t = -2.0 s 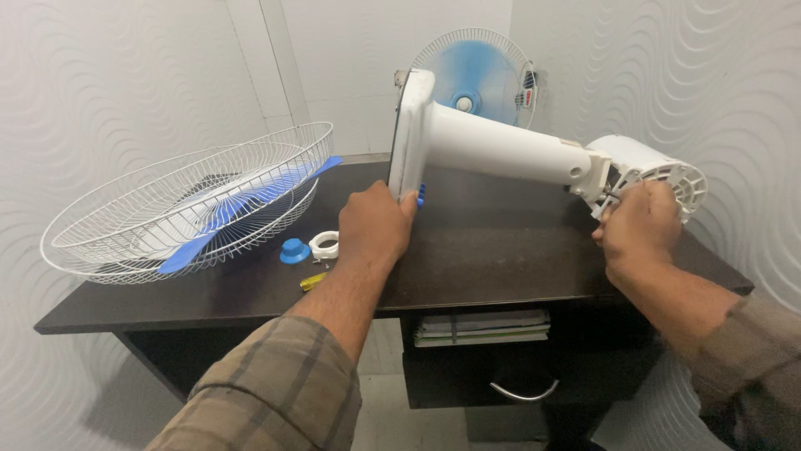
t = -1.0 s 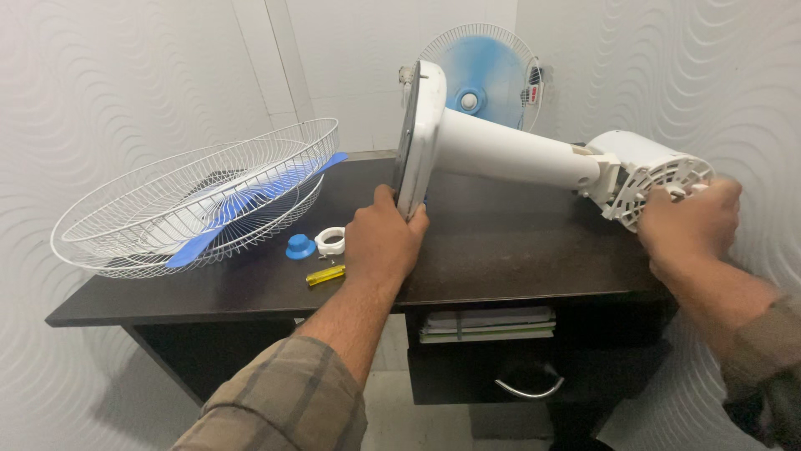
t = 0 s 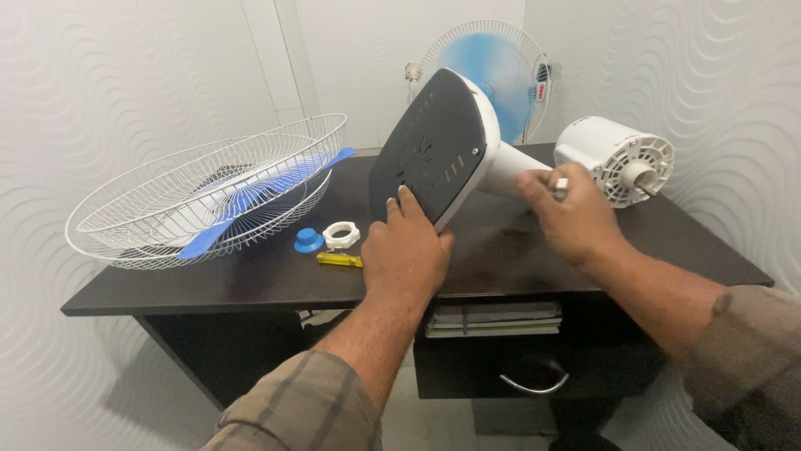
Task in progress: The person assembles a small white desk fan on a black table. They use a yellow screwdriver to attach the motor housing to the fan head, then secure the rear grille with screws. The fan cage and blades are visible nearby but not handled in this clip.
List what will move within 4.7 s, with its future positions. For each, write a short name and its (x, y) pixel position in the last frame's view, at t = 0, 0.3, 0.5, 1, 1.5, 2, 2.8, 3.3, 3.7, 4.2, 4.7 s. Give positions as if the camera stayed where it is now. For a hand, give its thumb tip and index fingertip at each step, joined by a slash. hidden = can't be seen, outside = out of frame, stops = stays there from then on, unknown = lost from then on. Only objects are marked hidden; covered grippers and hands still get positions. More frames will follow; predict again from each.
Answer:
bolt with white wing knob: (559, 187) (523, 189) (519, 188) hidden hidden hidden hidden (527, 182) (532, 183) (579, 164) (643, 159)
left hand: (447, 238)/(396, 188) (466, 241)/(411, 193) (471, 246)/(416, 196) (474, 247)/(418, 194) (473, 249)/(421, 196) (476, 252)/(421, 200) (464, 258)/(421, 189) (467, 262)/(422, 187) (460, 258)/(424, 182) (457, 255)/(420, 187) (454, 253)/(421, 187)
right hand: (521, 180)/(545, 191) (466, 197)/(489, 188) (470, 204)/(483, 181) (476, 198)/(481, 176) (479, 199)/(486, 177) (483, 199)/(488, 180) (480, 198)/(483, 184) (484, 200)/(485, 186) (483, 183)/(493, 189) (552, 137)/(547, 166) (596, 164)/(647, 154)

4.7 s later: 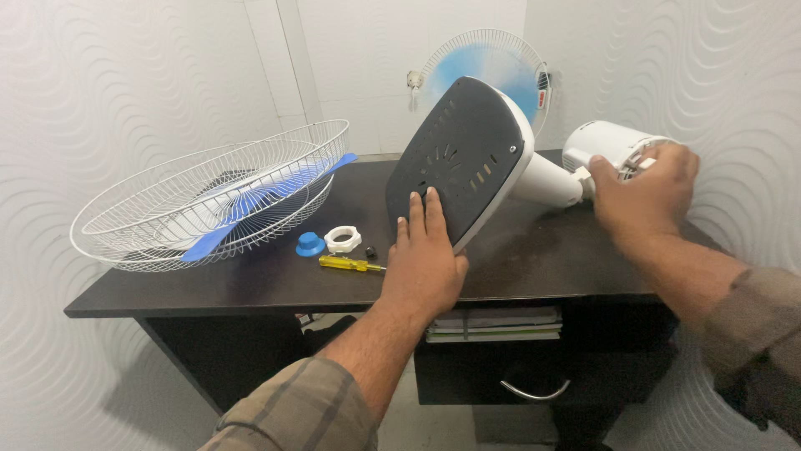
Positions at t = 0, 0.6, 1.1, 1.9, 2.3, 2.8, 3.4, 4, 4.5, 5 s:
white desk fan body with base and motor: (522, 173) (523, 172) (522, 174) (522, 173) (519, 175) (517, 176) (523, 175) (518, 174) (502, 170) (505, 174)
bolt with white wing knob: (645, 163) (673, 189) (660, 189) (662, 189) (662, 190) (660, 188) (666, 193) (627, 159) (563, 152) (589, 153)
left hand: (457, 257)/(424, 191) (457, 259)/(424, 192) (458, 262)/(423, 193) (457, 261)/(422, 192) (455, 262)/(421, 196) (459, 269)/(420, 200) (461, 263)/(423, 195) (474, 270)/(431, 201) (486, 270)/(431, 204) (470, 247)/(419, 199)
right hand: (598, 168)/(649, 159) (630, 192)/(671, 188) (614, 194)/(658, 191) (614, 194)/(654, 193) (613, 195)/(660, 189) (612, 196)/(648, 192) (618, 198)/(658, 196) (598, 137)/(613, 161) (511, 169)/(534, 154) (543, 171)/(558, 153)

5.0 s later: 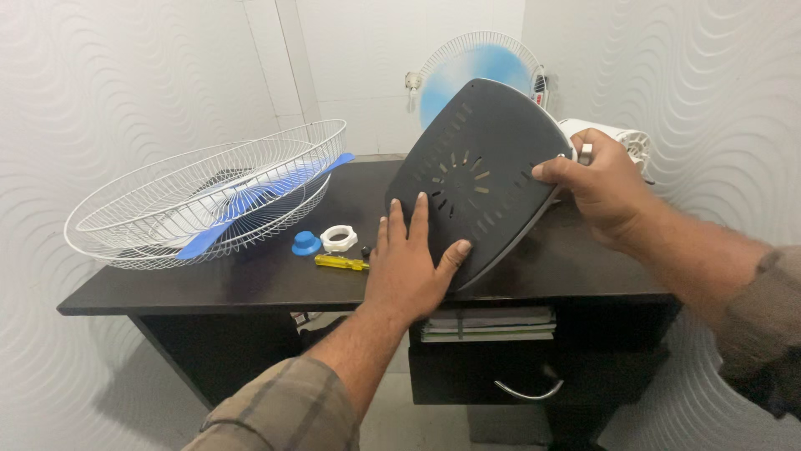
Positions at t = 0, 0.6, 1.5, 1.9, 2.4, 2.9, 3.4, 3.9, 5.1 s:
white desk fan body with base and motor: (503, 172) (513, 177) (532, 180) (550, 175) (561, 171) (561, 170) (548, 169) (542, 169) (537, 168)
bolt with white wing knob: (586, 152) (609, 125) (643, 170) (656, 187) hidden hidden hidden (683, 191) (595, 186)
left hand: (467, 244)/(417, 197) (444, 227)/(400, 185) (471, 242)/(440, 220) (481, 241)/(465, 230) (510, 250)/(489, 238) (528, 251)/(522, 245) (532, 242)/(545, 262) (494, 186)/(535, 202) (468, 182)/(538, 221)
right hand: (541, 169)/(555, 151) (591, 166)/(562, 139) (591, 179)/(579, 168) (626, 162)/(614, 179) (662, 155)/(651, 201) (678, 152)/(663, 194) (672, 148)/(649, 178) (657, 173)/(694, 190) (514, 210)/(602, 165)

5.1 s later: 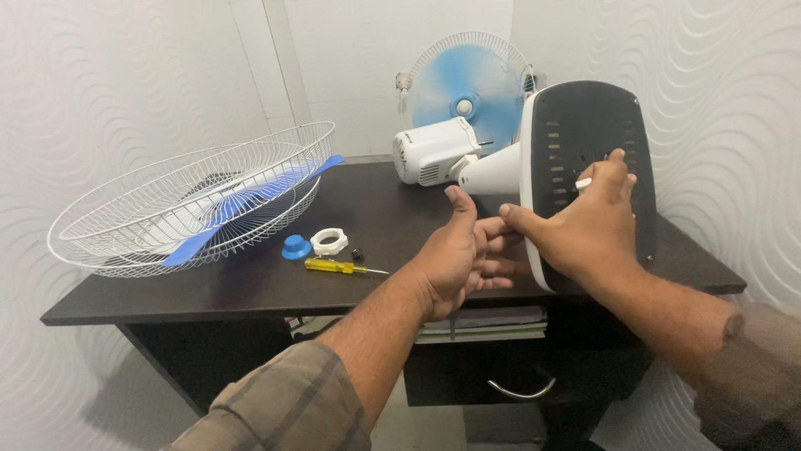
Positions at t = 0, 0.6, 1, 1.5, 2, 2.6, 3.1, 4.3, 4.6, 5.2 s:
white desk fan body with base and motor: (526, 168) (537, 157) (532, 164) (527, 165) (531, 161) (539, 161) (533, 163) (549, 146) (573, 139) (577, 143)
bolt with white wing knob: (583, 184) (637, 165) (662, 168) (663, 178) (682, 179) (566, 217) (571, 221) (572, 224) (581, 203) (536, 197)
left hand: (457, 183)/(528, 220) (413, 183)/(457, 207) (397, 211)/(383, 212) (401, 224)/(367, 169) (411, 234)/(384, 177) (414, 231)/(389, 175) (428, 226)/(391, 164) (445, 215)/(375, 184) (462, 215)/(389, 177) (467, 221)/(399, 183)
right hand: (504, 210)/(590, 163) (587, 204)/(649, 151) (624, 207)/(646, 162) (619, 206)/(648, 177) (634, 199)/(681, 176) (539, 240)/(555, 216) (540, 235)/(551, 225) (574, 212)/(568, 215) (569, 199)/(570, 196) (531, 193)/(530, 198)

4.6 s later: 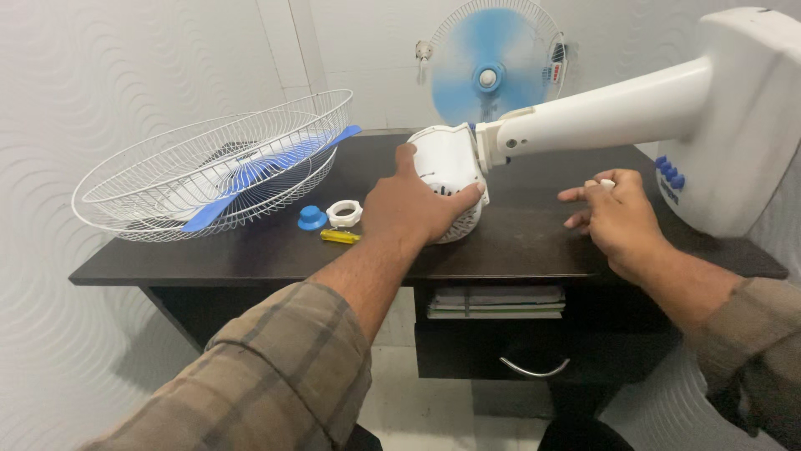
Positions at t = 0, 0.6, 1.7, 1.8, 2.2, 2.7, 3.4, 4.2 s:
bolt with white wing knob: (606, 185) (558, 177) (531, 154) (534, 155) (530, 150) (525, 149) (532, 150) (532, 149)
right hand: (593, 181)/(594, 177) (553, 173)/(551, 178) (528, 147)/(538, 155) (533, 148)/(538, 157) (548, 149)/(524, 162) (526, 154)/(520, 160) (529, 152)/(530, 153) (532, 155)/(520, 166)

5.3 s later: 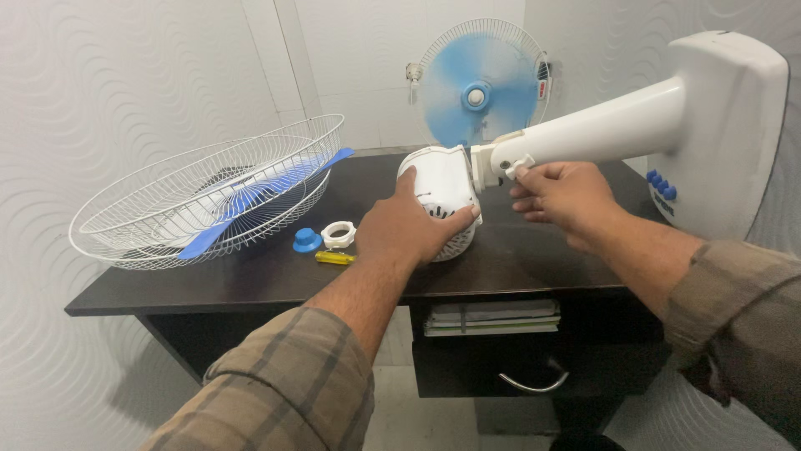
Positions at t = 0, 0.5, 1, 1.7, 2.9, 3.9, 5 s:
right hand: (519, 174)/(516, 184) (522, 175)/(536, 155) (521, 173)/(529, 157) (520, 179)/(530, 181) (527, 180)/(532, 165) (520, 207)/(525, 177) (516, 218)/(507, 176)

